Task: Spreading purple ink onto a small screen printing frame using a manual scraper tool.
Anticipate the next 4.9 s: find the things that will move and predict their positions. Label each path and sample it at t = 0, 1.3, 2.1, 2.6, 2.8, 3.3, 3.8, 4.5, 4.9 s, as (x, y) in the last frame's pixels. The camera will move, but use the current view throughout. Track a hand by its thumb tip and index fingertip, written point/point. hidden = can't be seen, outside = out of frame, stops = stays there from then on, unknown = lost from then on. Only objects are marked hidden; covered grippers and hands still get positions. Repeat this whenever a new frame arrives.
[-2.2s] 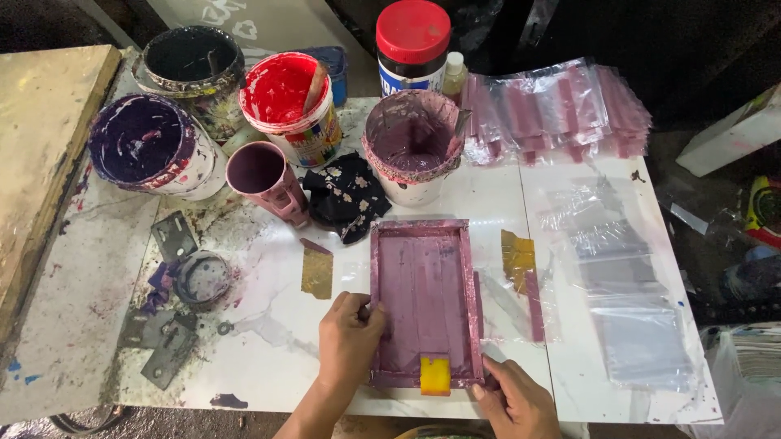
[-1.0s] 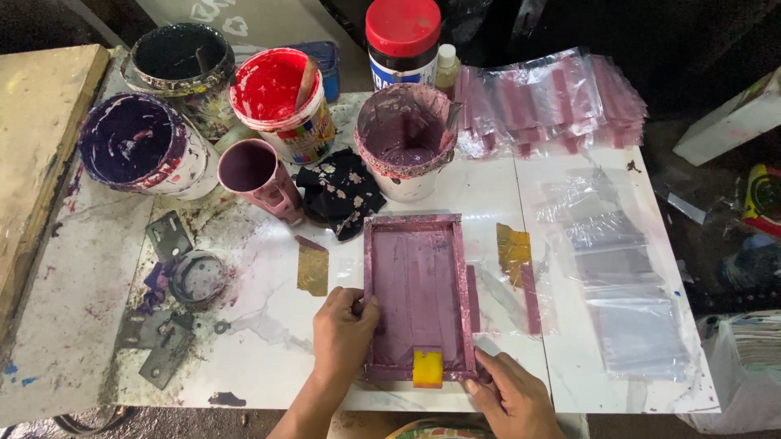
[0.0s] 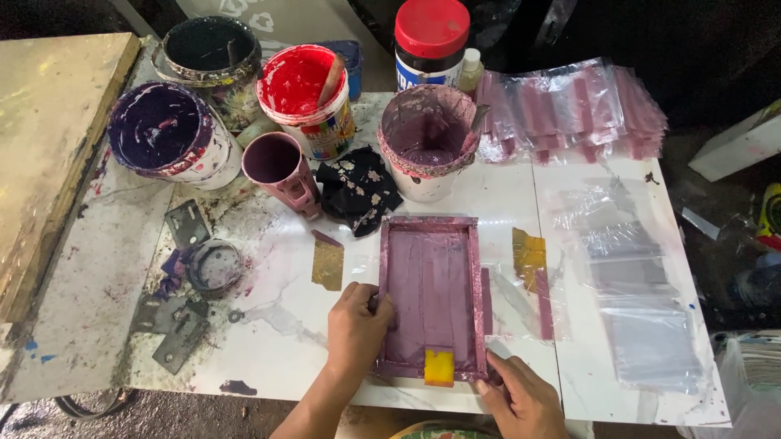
small yellow squeegee scraper: (439, 367) (439, 367) (439, 367) (439, 367) (439, 367) (439, 367) (440, 344) (435, 250) (428, 252)
left hand: (383, 299)/(376, 311) (382, 300)/(378, 308) (382, 301)/(374, 310) (384, 299)/(375, 305) (388, 295)/(377, 282) (406, 344)/(380, 298) (413, 373)/(382, 306) (394, 380)/(381, 313) (392, 379)/(379, 313)
right hand: (480, 386)/(487, 350) (479, 383)/(486, 348) (479, 382)/(486, 349) (481, 379)/(481, 345) (484, 380)/(481, 346) (452, 397)/(461, 352) (447, 346)/(440, 337) (436, 257)/(443, 250) (429, 253)/(433, 247)

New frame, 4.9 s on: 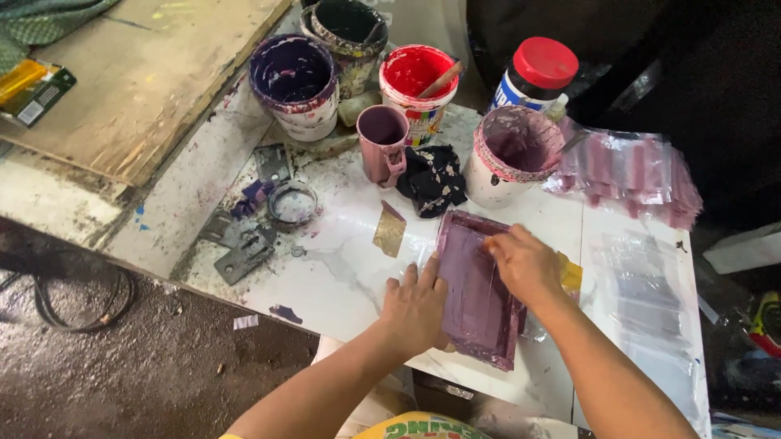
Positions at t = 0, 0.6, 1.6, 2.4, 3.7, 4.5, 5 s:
small yellow squeegee scraper: (489, 245) (488, 241) (475, 226) hidden (483, 231) (499, 259) (484, 327)
right hand: (492, 245)/(494, 242) (488, 245)/(490, 247) (478, 229)/(481, 231) (487, 329)/(480, 335) (486, 235)/(488, 232) (498, 261)/(502, 263) (482, 335)/(481, 328)

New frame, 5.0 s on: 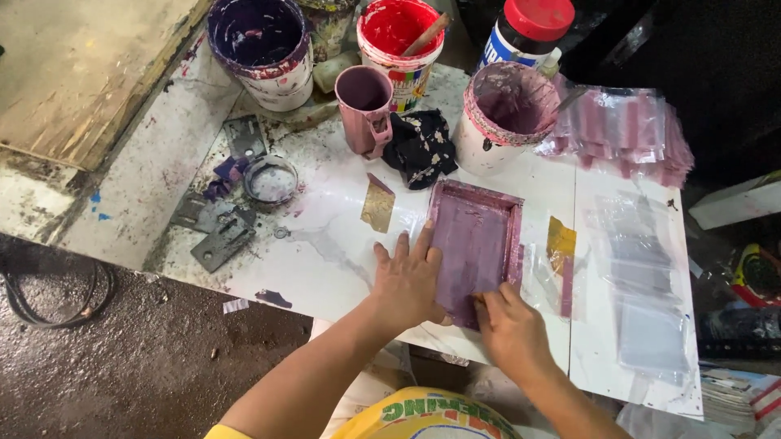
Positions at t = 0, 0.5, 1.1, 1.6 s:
small yellow squeegee scraper: (480, 299) (461, 300) (503, 220) (478, 235)
right hand: (479, 306)/(477, 300) (464, 301)/(464, 305) (503, 222)/(505, 218) (481, 238)/(475, 235)

